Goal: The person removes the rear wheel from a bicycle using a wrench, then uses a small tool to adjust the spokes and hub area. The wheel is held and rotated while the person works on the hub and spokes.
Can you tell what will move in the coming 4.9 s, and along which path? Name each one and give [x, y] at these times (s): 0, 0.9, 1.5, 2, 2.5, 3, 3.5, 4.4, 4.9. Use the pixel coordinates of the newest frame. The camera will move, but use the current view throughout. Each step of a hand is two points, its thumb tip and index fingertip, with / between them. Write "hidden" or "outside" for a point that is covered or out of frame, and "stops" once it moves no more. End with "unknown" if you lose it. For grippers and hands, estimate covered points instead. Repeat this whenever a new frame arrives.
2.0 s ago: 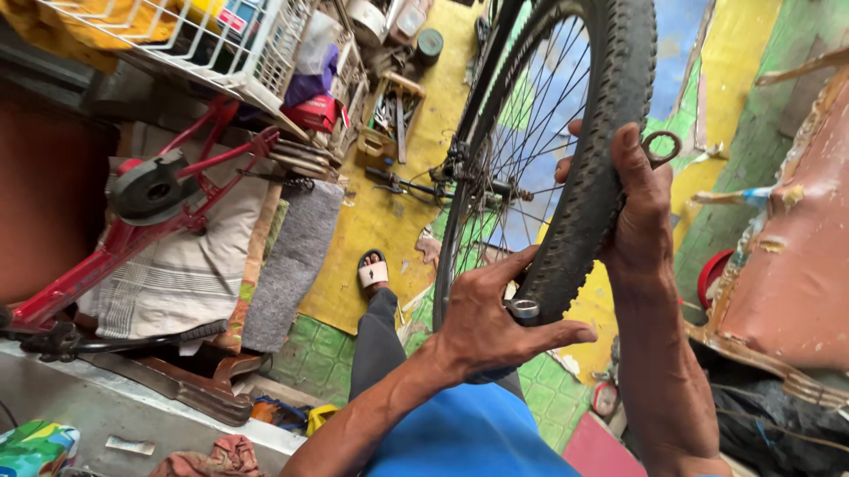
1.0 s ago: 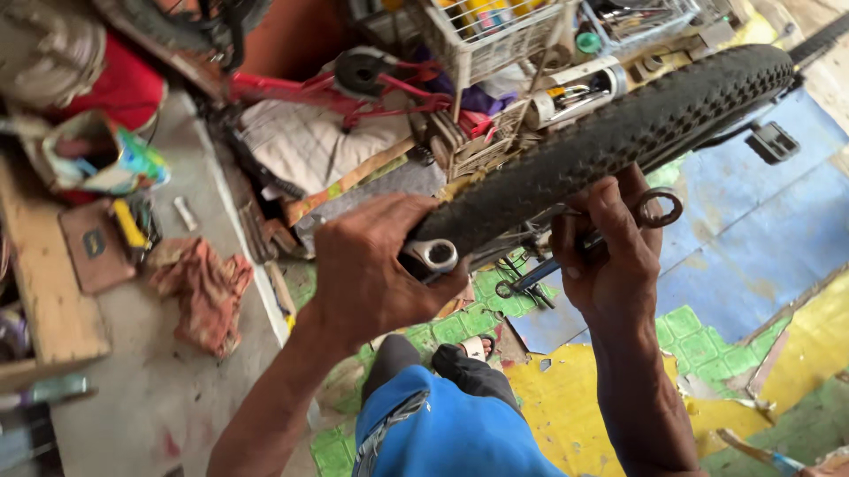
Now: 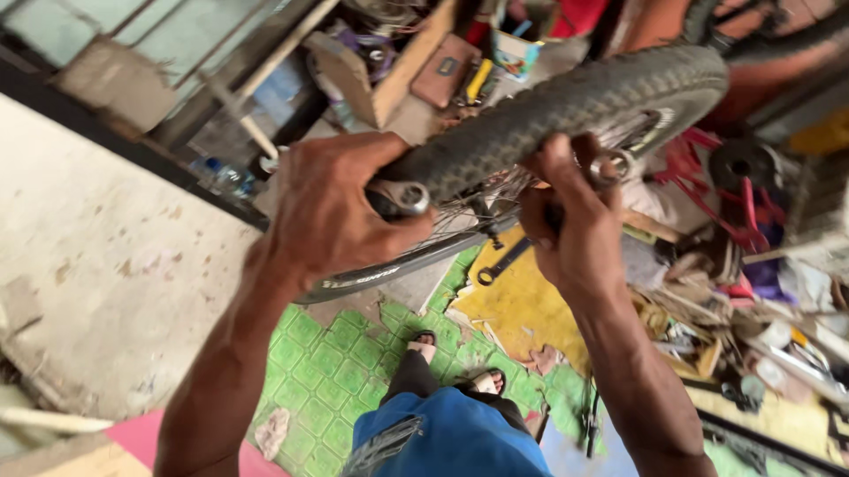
bicycle wheel with black knobby tire: [504, 192] [338, 149] [296, 133] [293, 137] [289, 139] [270, 131] stops
silver combination wrench: [395, 196] [139, 111] [57, 98] [71, 91] [74, 100] [313, 173] [456, 209] [566, 292] [611, 310]
dark double ring wrench: [544, 225] [274, 126] [214, 68] [216, 79] [209, 73] [313, 99] [468, 205] [566, 302] [606, 320]
left hand: [427, 199]/[403, 184] [175, 133]/[155, 113] [132, 69]/[78, 34] [124, 67]/[87, 48] [117, 64]/[74, 41] [307, 107]/[321, 126] [464, 174]/[485, 188] [583, 282]/[582, 288] [553, 284]/[547, 292]
right hand: [561, 144]/[560, 158] [246, 52]/[257, 70] outside/[181, 9] [182, 13]/[192, 26] [174, 12]/[181, 18] [290, 82]/[299, 91] [509, 179]/[501, 167] [567, 315]/[559, 325] [605, 320]/[589, 322]

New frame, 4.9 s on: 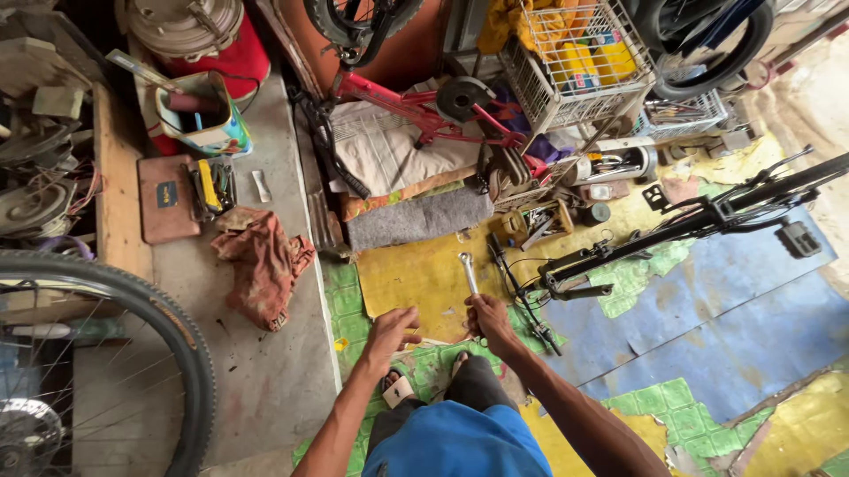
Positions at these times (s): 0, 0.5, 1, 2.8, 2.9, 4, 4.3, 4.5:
silver combination wrench: [471, 281] [583, 137] [569, 67] hidden hidden hidden hidden hidden
dark double ring wrench: [474, 291] [585, 144] [572, 74] hidden hidden hidden hidden hidden
reddish cloth rag: [263, 262] [263, 262] [263, 262] [263, 262] [263, 262] [255, 269] [229, 269] [200, 264]
left hand: [413, 310]/[417, 316] [417, 275]/[421, 284] [434, 247]/[438, 256] [403, 254]/[406, 261] [398, 259]/[402, 266] [283, 352]/[291, 352] [240, 286]/[240, 302] [205, 269]/[204, 274]
right hand: [473, 292]/[466, 303] [578, 138]/[582, 148] [568, 73]/[571, 86] unknown

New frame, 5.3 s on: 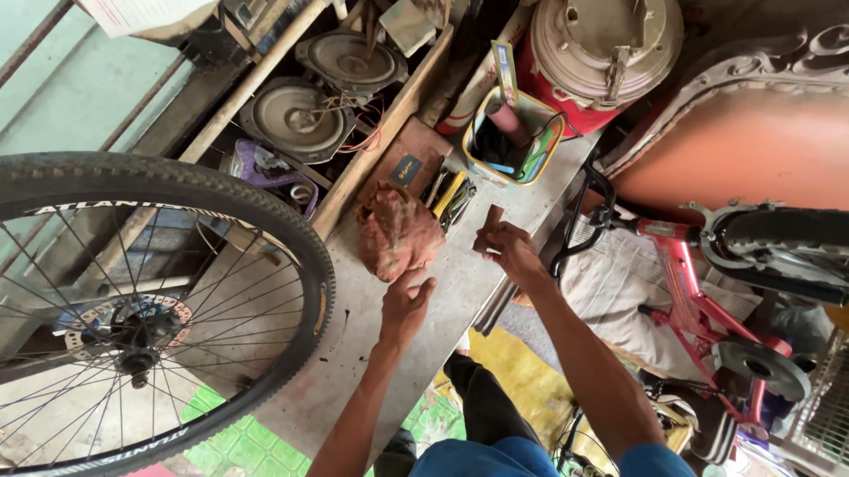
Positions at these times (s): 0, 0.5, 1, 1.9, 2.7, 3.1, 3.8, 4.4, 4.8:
bicycle wheel with black knobby tire: [133, 326] [133, 326] [133, 326] [133, 326] [133, 326] [133, 326] [168, 274] [163, 319] [184, 422]
small sandpaper strip: [488, 228] [471, 238] [453, 246] [329, 364] [318, 423] [293, 435] [325, 470] [314, 459] [284, 449]
left hand: [434, 281]/[423, 269] [466, 252]/[463, 246] [449, 260]/[449, 259] [155, 383]/[155, 370] outside outside outside outside outside
right hand: [488, 232]/[485, 228] [480, 251]/[476, 243] [465, 253]/[461, 251] [341, 370]/[336, 364] [331, 433]/[328, 419] [300, 451]/[302, 436] outside/[330, 471] [316, 474]/[319, 455] [292, 462]/[297, 440]

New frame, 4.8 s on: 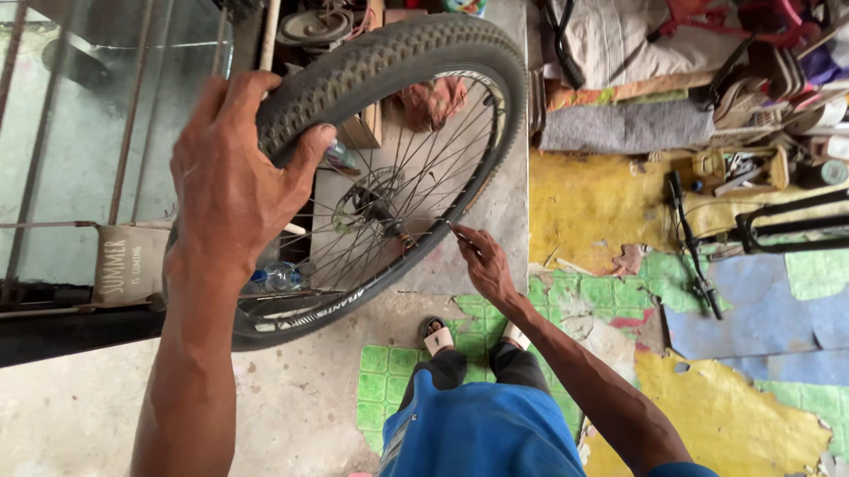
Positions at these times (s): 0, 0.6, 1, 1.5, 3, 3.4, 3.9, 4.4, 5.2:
small sandpaper strip: [452, 229] [437, 219] [435, 220] [455, 216] [446, 209] [438, 215] [444, 208] [435, 211] [423, 216]
left hand: [327, 137]/[275, 87] [343, 156]/[300, 110] [332, 142]/[283, 101] [318, 132]/[274, 91] [324, 129]/[274, 93] [316, 129]/[269, 94] [330, 125]/[275, 82] [319, 126]/[266, 85] [320, 124]/[264, 86]
right hand: [464, 242]/[457, 226] [439, 227]/[435, 210] [446, 229]/[437, 210] [459, 227]/[447, 210] [446, 217]/[441, 199] [438, 223]/[437, 202] [444, 213]/[439, 193] [436, 220]/[434, 199] [437, 230]/[416, 213]

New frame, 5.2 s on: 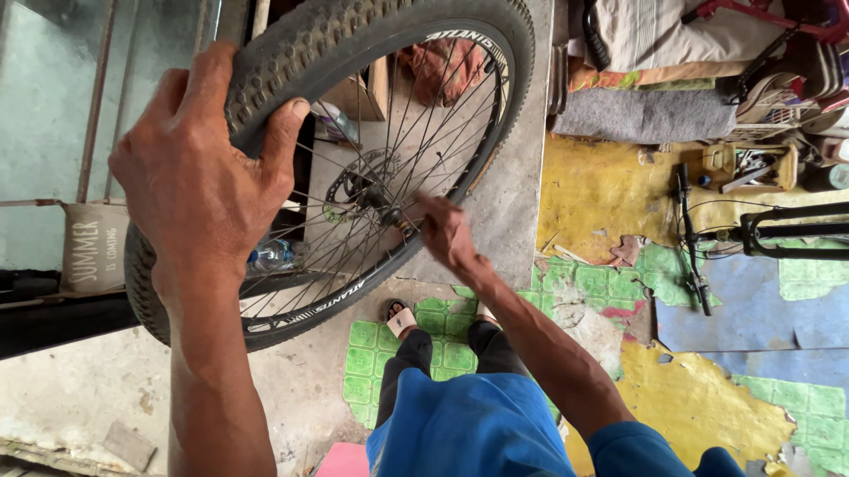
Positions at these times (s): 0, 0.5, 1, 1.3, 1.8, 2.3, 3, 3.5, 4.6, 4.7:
small sandpaper strip: [419, 199] [420, 197] [425, 192] [423, 196] [434, 193] [433, 198] [454, 181] [421, 203] stops
right hand: [433, 215]/[412, 196] [428, 218]/[415, 195] [438, 207]/[421, 186] [441, 208]/[422, 198] [456, 196]/[443, 195] [449, 204]/[438, 200] [457, 191]/[442, 183] [429, 207]/[415, 205] stops

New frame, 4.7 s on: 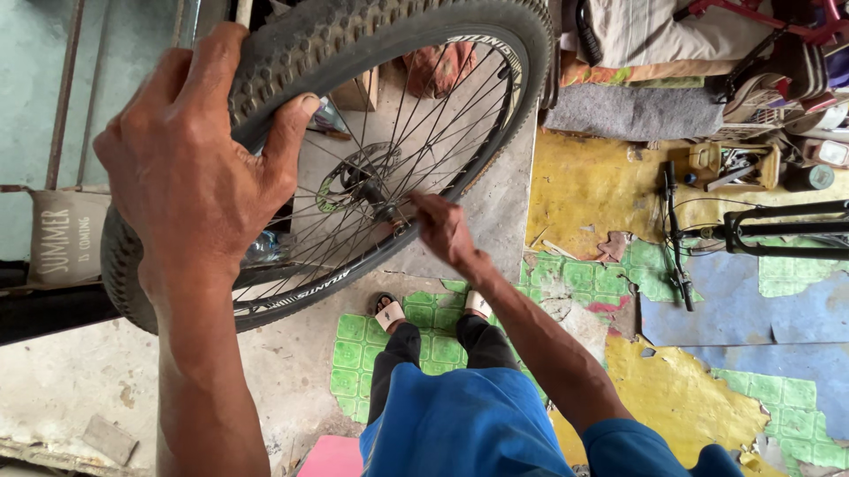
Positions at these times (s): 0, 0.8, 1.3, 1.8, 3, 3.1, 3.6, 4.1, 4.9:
small sandpaper strip: [411, 197] [419, 192] [454, 172] [458, 174] [464, 166] [458, 169] [478, 165] [472, 160] [466, 174]
left hand: [310, 101]/[244, 44] [310, 103]/[243, 52] [313, 105]/[245, 45] [313, 104]/[253, 45] [300, 116]/[241, 51] [301, 115]/[241, 52] [300, 113]/[238, 51] [293, 116]/[235, 56] [305, 116]/[238, 60]
right hand: [423, 205]/[406, 196] [429, 204]/[411, 191] [460, 177]/[444, 169] [470, 179]/[452, 167] [469, 163]/[459, 158] [462, 166]/[453, 160] [477, 172]/[475, 155] [478, 173]/[470, 151] [469, 188]/[466, 174]

